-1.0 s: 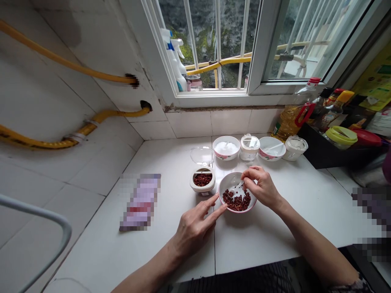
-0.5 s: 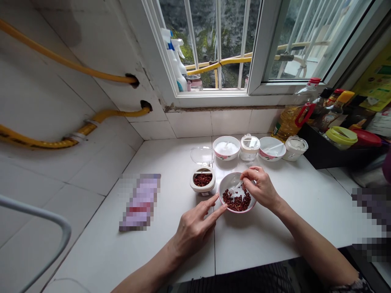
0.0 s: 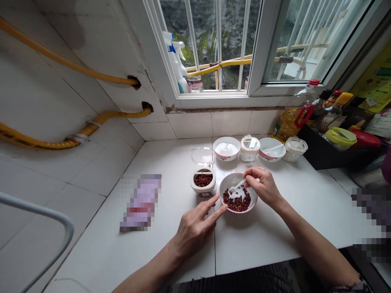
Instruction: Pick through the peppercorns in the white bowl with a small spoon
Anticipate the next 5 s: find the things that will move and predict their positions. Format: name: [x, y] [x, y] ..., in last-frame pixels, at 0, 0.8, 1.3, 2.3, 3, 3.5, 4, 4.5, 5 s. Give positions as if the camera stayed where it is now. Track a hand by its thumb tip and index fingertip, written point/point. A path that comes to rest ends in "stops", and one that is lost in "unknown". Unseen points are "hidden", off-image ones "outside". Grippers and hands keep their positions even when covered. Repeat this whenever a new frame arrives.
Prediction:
small white plastic spoon: [238, 186] [225, 172] [234, 187] [235, 187] [224, 172] [236, 192] [236, 189] [235, 188] [233, 194]
right hand: [247, 176]/[244, 181] [241, 172]/[235, 174] [243, 179]/[239, 183] [246, 177]/[244, 179] [240, 172]/[235, 174] [244, 182]/[242, 188] [244, 180]/[240, 185] [244, 180]/[243, 182] [243, 183]/[240, 188]

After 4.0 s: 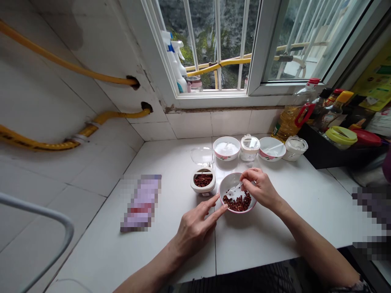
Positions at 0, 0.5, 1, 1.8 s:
small white plastic spoon: [236, 189] [236, 188] [233, 193] [227, 173]
right hand: [244, 180]/[240, 185] [244, 179]/[243, 181] [243, 183]/[240, 188] [240, 170]/[239, 171]

